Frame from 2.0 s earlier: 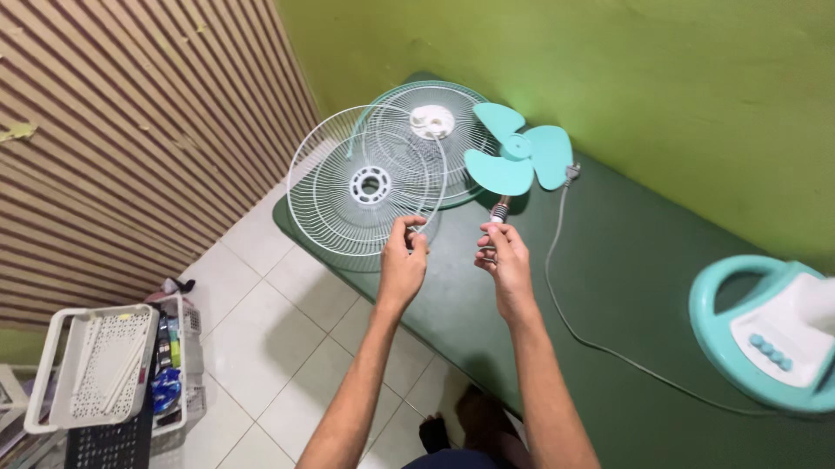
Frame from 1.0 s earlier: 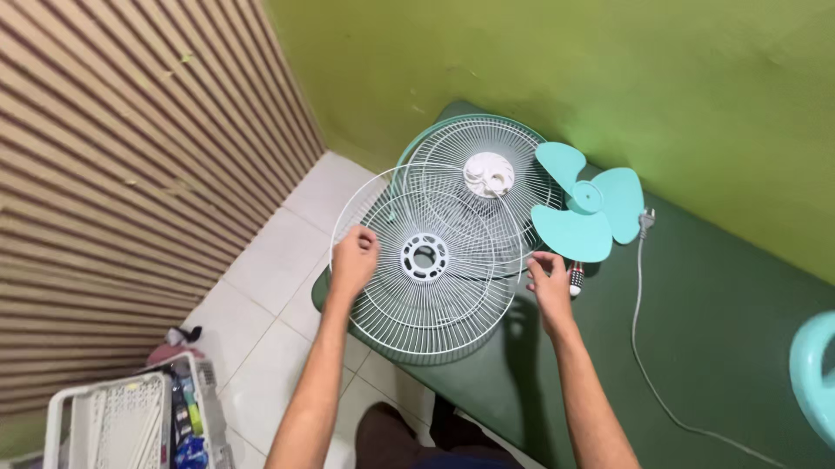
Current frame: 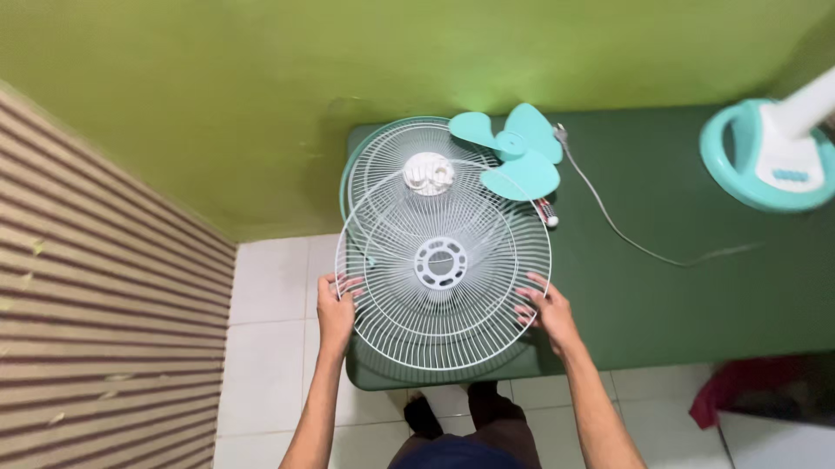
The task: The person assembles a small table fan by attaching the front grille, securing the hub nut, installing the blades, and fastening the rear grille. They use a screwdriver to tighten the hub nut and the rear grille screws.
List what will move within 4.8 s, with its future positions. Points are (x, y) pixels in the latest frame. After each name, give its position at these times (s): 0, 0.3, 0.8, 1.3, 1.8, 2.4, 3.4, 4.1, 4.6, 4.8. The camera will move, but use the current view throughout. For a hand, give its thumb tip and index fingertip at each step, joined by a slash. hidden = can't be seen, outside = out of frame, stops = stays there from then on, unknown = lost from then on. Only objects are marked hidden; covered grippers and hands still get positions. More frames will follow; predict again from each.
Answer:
white wire rear fan grille with open centre ring: (441, 263) (472, 248) (565, 237) (734, 224) outside outside outside outside outside outside
left hand: (348, 291)/(343, 275) (380, 268)/(378, 246) (494, 257)/(488, 219) (707, 228)/(706, 182) outside outside outside outside outside outside
right hand: (533, 291)/(529, 276) (577, 285)/(572, 269) (705, 289)/(697, 270) outside outside outside outside outside outside outside

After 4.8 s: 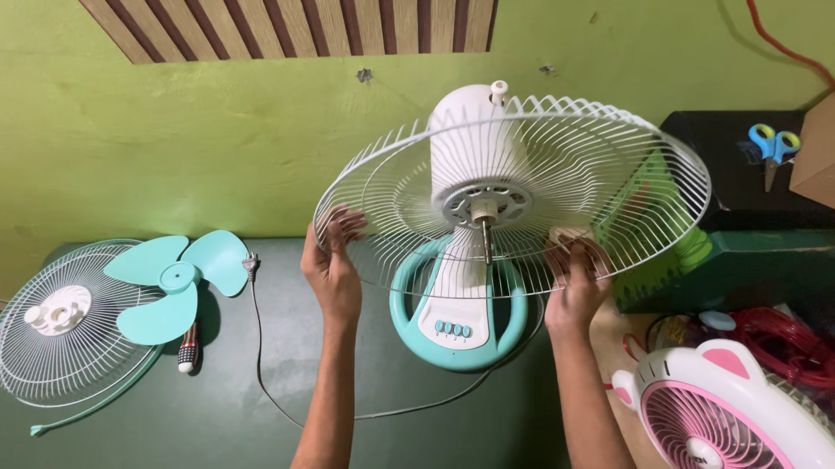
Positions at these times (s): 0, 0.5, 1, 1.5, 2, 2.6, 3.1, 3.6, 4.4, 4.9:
left hand: (334, 226)/(345, 211) (335, 203)/(346, 190) (342, 206)/(354, 200) (356, 226)/(351, 212) (347, 327)/(340, 311) (78, 394)/(73, 379) (26, 374)/(26, 375) (83, 381)/(83, 354) (77, 382)/(90, 364) (99, 373)/(106, 354)
right hand: (578, 247)/(584, 241) (564, 248)/(561, 243) (563, 241)/(559, 234) (578, 261)/(583, 253) (461, 298)/(463, 292) (210, 341)/(209, 338) (77, 343)/(76, 346) (43, 348)/(43, 335) (68, 338)/(64, 322) (46, 337)/(57, 327)

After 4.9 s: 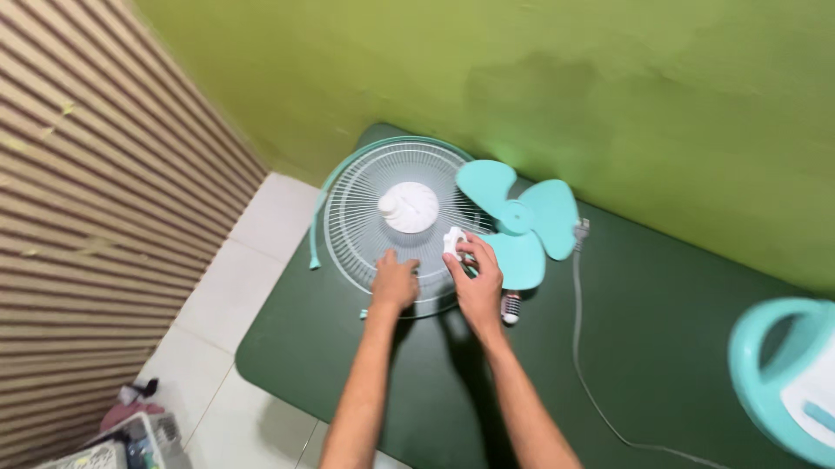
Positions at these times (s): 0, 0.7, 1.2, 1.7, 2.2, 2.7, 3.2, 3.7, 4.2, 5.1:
white plastic ring lock nut: (455, 242) (823, 401) outside outside outside outside outside outside outside outside
left hand: (412, 280)/(418, 261) (772, 386)/(748, 376) outside outside outside outside outside outside outside outside
right hand: (447, 257)/(456, 249) (808, 419)/outside outside outside outside outside outside outside outside outside

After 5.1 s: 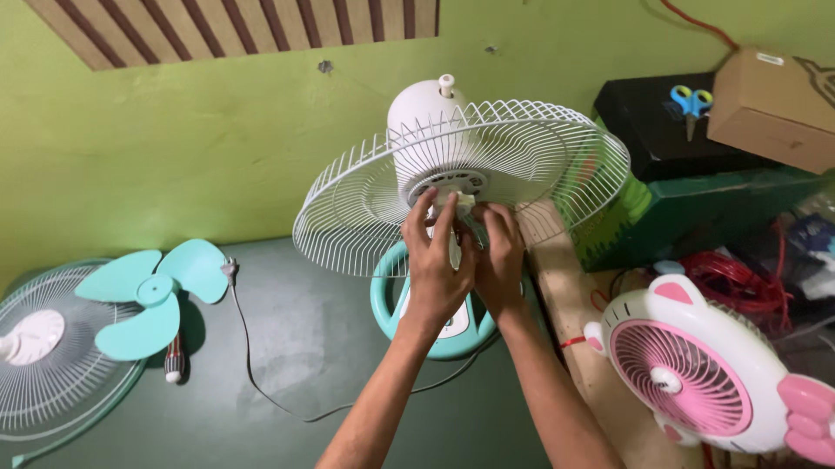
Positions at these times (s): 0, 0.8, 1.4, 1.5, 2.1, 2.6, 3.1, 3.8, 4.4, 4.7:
white plastic ring lock nut: (458, 205) (440, 207) (445, 206) (449, 202) (450, 199) (440, 199) stops
left hand: (465, 238)/(455, 195) (446, 245)/(431, 202) (461, 238)/(445, 203) (462, 236)/(437, 203) (465, 234)/(463, 196) (448, 226)/(432, 191) (444, 231)/(413, 199) (446, 231)/(415, 194) (447, 233)/(437, 192) (444, 237)/(443, 196)
right hand: (467, 226)/(475, 205) (446, 227)/(457, 218) (457, 231)/(467, 204) (459, 230)/(470, 215) (465, 221)/(472, 192) (457, 221)/(470, 209) (465, 231)/(458, 202) (504, 227)/(496, 216) (568, 195)/(571, 179) (578, 184)/(576, 170)

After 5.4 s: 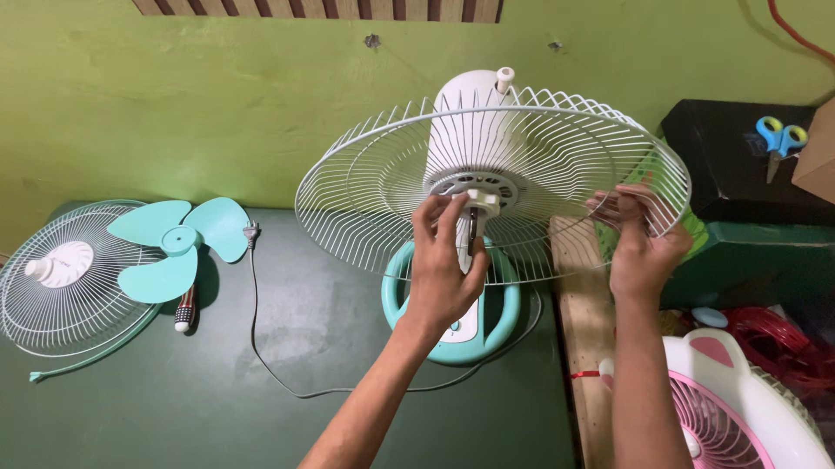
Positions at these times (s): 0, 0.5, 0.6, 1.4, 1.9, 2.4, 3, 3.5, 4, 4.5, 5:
white plastic ring lock nut: (480, 202) (478, 205) (477, 205) (474, 204) (474, 194) (468, 196) (475, 194) (473, 195) (474, 191) (468, 193) (465, 190)
left hand: (476, 246)/(463, 195) (472, 241)/(457, 197) (469, 241)/(456, 196) (475, 237)/(452, 195) (470, 238)/(490, 232) (466, 231)/(454, 187) (470, 230)/(472, 188) (474, 237)/(494, 232) (471, 230)/(472, 183) (477, 234)/(490, 191) (466, 227)/(440, 181)
right hand: (625, 195)/(619, 188) (628, 196)/(621, 190) (626, 194)/(619, 189) (621, 193)/(618, 188) (622, 190)/(619, 185) (616, 188)/(612, 184) (617, 199)/(612, 193) (619, 199)/(612, 192) (616, 196)/(608, 193) (608, 199)/(600, 197) (596, 268)/(631, 265)

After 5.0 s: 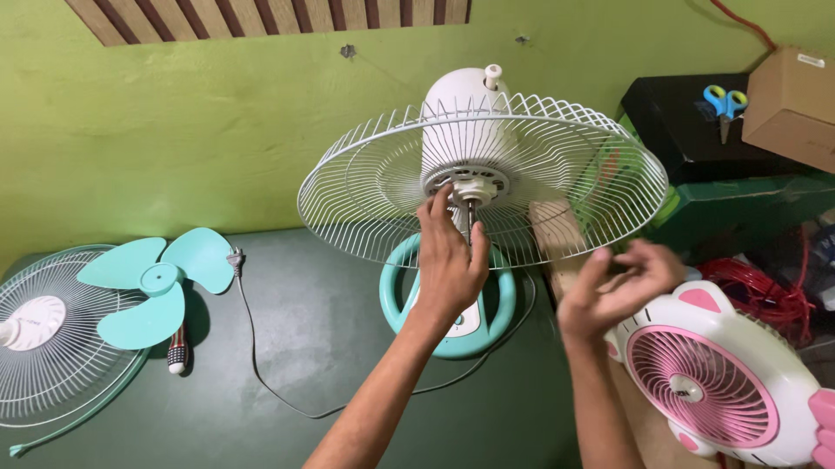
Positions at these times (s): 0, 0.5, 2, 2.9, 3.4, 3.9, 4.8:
white plastic ring lock nut: (472, 190) (469, 192) (472, 192) (474, 192) (476, 191) (476, 197) (454, 185)
left hand: (477, 227)/(447, 185) (480, 229)/(446, 194) (477, 227)/(456, 183) (476, 235)/(472, 186) (481, 229)/(472, 183) (486, 239)/(476, 189) (398, 320)/(391, 294)
right hand: (607, 249)/(640, 242) (504, 213)/(492, 185) (501, 223)/(495, 187) (513, 235)/(498, 199) (510, 239)/(498, 193) (513, 240)/(499, 197) (406, 302)/(395, 300)

